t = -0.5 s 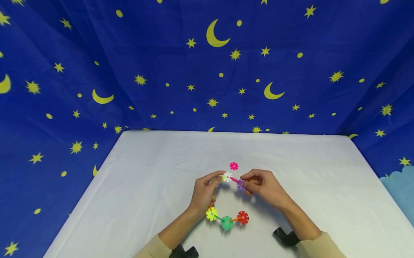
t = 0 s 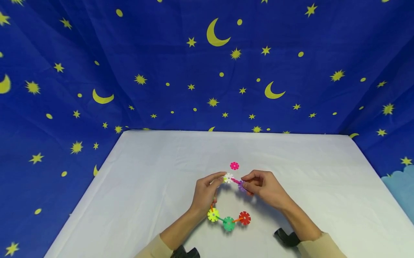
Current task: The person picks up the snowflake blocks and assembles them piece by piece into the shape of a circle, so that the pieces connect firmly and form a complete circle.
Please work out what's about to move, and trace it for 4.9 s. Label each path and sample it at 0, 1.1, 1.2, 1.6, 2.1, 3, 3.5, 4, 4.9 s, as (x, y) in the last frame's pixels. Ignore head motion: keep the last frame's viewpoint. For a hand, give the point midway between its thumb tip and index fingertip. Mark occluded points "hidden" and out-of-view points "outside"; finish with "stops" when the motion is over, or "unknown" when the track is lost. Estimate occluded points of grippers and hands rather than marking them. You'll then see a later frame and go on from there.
multicolored snowflake block chain: (228, 206) (236, 211) (236, 211) (233, 216) (233, 213) (230, 207) (230, 206) stops
pink snowflake block: (235, 166) (235, 166) (235, 166) (235, 166) (235, 166) (234, 166) (235, 168) (238, 172) (240, 183)
left hand: (223, 177) (227, 184) (227, 185) (231, 186) (230, 188) (227, 179) stops
right hand: (240, 184) (242, 179) (241, 181) (238, 184) (237, 185) (238, 168) (234, 168) (238, 173) (241, 185)

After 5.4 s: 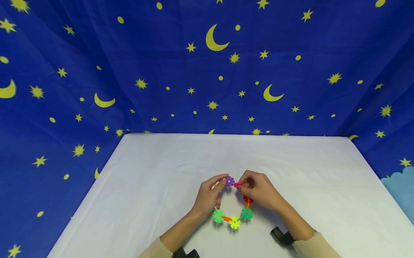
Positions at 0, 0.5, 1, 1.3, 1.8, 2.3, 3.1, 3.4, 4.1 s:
right hand: (237, 188) (237, 189) (236, 190) (236, 188) (246, 193) (246, 187) (243, 187) (241, 187) (245, 182)

